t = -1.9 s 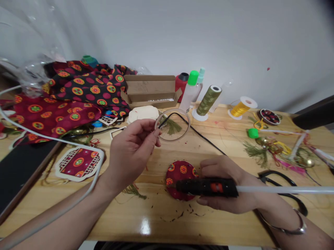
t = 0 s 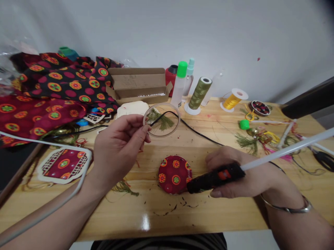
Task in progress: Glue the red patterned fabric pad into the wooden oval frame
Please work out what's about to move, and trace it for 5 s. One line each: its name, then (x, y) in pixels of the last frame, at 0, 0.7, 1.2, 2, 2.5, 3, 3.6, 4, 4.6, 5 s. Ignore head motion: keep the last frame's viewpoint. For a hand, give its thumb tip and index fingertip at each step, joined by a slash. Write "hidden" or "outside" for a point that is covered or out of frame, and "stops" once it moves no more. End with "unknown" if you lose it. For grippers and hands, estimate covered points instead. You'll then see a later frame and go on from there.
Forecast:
black hot glue gun: (218, 178) (219, 178) (232, 162) (228, 165) (228, 166) (232, 175) (270, 113) (255, 120) (211, 148) (206, 149)
wooden oval ring frame: (161, 119) (161, 120) (162, 121) (163, 120) (162, 120) (162, 120) (173, 133) (178, 152) (172, 180) (172, 178)
left hand: (148, 127)/(150, 122) (148, 128)/(150, 122) (149, 128)/(150, 122) (149, 128)/(150, 123) (148, 128)/(150, 123) (148, 127)/(149, 122) (159, 137)/(160, 131) (164, 146)/(165, 143) (160, 172)/(159, 163) (160, 173)/(160, 163)
right hand: (213, 197)/(221, 189) (215, 198)/(221, 189) (234, 178)/(232, 169) (223, 180)/(229, 177) (223, 180)/(227, 177) (235, 196)/(236, 185) (283, 111)/(261, 124) (260, 115)/(244, 131) (218, 150)/(212, 147) (225, 150)/(214, 144)

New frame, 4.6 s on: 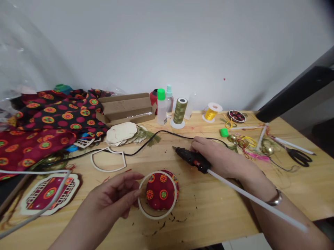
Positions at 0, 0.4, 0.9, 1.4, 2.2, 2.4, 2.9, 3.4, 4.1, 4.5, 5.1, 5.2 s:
wooden oval ring frame: (157, 195) (158, 193) (162, 190) stops
left hand: (145, 188)/(146, 180) (146, 190)/(147, 180) (150, 187)/(151, 178) (149, 187)/(151, 178) (153, 204)/(148, 172) (153, 203)/(148, 173) (152, 200)/(150, 173) (153, 201)/(150, 174) (153, 201)/(151, 173) (154, 200)/(151, 173) (154, 203)/(155, 175) (154, 202)/(156, 175)
right hand: (201, 160)/(195, 158) (207, 160)/(197, 155) (164, 220)/(171, 169) (166, 213)/(171, 169) (168, 210)/(170, 169) (168, 208)/(170, 170) (168, 209)/(168, 171) (168, 208)/(168, 170) (168, 208)/(166, 171) (168, 207)/(164, 173) stops

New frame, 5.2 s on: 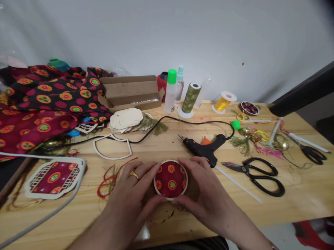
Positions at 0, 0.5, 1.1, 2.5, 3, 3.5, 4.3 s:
large black-handled scissors: (254, 174) (254, 174) (254, 174) (254, 174) (254, 174) (253, 171) (274, 169)
left hand: (162, 191)/(164, 165) (161, 188)/(164, 165) (162, 190)/(162, 164) (166, 187)/(167, 156) (166, 187)/(166, 157) (167, 185)/(167, 156) (167, 188)/(164, 157)
right hand: (175, 197)/(173, 166) (176, 197)/(175, 164) (174, 204)/(179, 161) (175, 196)/(177, 160) (179, 202)/(181, 164) (260, 176)/(250, 165) (239, 181)/(232, 167)

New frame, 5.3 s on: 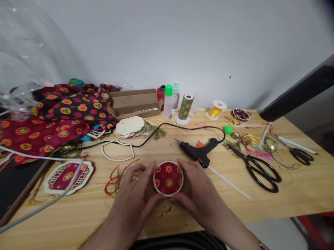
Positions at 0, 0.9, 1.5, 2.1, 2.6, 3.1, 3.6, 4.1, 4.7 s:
wooden oval ring frame: (168, 178) (159, 172) (153, 165) (155, 165) (165, 172) (173, 178) (168, 182) (169, 188) (169, 189)
round red patterned fabric pad: (168, 178) (159, 172) (153, 165) (155, 165) (165, 173) (173, 179) (168, 184) (170, 192) (170, 192)
left hand: (160, 189)/(156, 163) (159, 187)/(154, 160) (150, 176)/(142, 151) (152, 174)/(146, 150) (156, 180)/(158, 162) unknown
right hand: (174, 195)/(176, 162) (177, 185)/(180, 160) (165, 184)/(164, 151) (162, 178)/(161, 148) (177, 162)/(173, 151) (188, 167)/(184, 168) (184, 173)/(179, 166) (180, 180)/(176, 180) (180, 183)/(177, 184)

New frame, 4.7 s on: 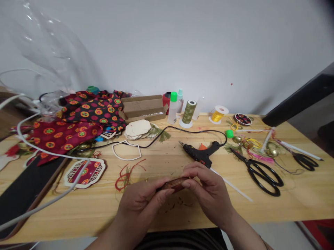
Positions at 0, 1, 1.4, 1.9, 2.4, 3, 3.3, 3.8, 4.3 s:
wooden oval ring frame: (174, 185) (170, 182) (171, 183) (172, 195) (171, 189) (170, 177) (167, 180) (169, 170) (170, 177)
round red patterned fabric pad: (175, 187) (170, 182) (171, 184) (172, 196) (171, 191) (172, 181) (167, 185) (169, 172) (172, 180)
left hand: (171, 189)/(182, 180) (163, 174)/(165, 168) (162, 176)/(164, 170) (166, 182)/(169, 171) (170, 182)/(177, 172) (166, 177)/(171, 160) (165, 178)/(177, 174) (158, 165)/(162, 160) (167, 177)/(172, 161)
right hand: (184, 180)/(181, 180) (184, 179)/(181, 175) (185, 178)/(185, 182) (183, 187)/(185, 192) (179, 191)/(182, 172) (178, 173)/(178, 177) (171, 176)/(175, 182) (181, 168)/(179, 167) (177, 175)/(175, 178)

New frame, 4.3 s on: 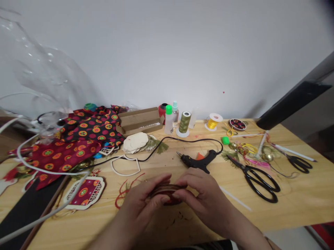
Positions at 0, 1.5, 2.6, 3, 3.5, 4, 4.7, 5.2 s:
wooden oval ring frame: (169, 194) (164, 189) (169, 200) (171, 199) (172, 199) (171, 193) (172, 193) (172, 191)
round red patterned fabric pad: (170, 197) (164, 190) (169, 202) (173, 203) (172, 202) (171, 195) (172, 195) (172, 193)
left hand: (165, 194)/(170, 176) (157, 180)/(160, 175) (166, 190)/(175, 189) (171, 201)/(176, 188) (170, 200)/(179, 194) (164, 190)/(168, 183) (163, 196)/(162, 188) (156, 189)/(164, 181)
right hand: (175, 191)/(174, 195) (172, 193)/(173, 180) (180, 192)/(178, 196) (183, 192)/(179, 196) (182, 194)/(179, 199) (179, 195)/(178, 182) (187, 188)/(184, 190) (188, 182)/(185, 184)

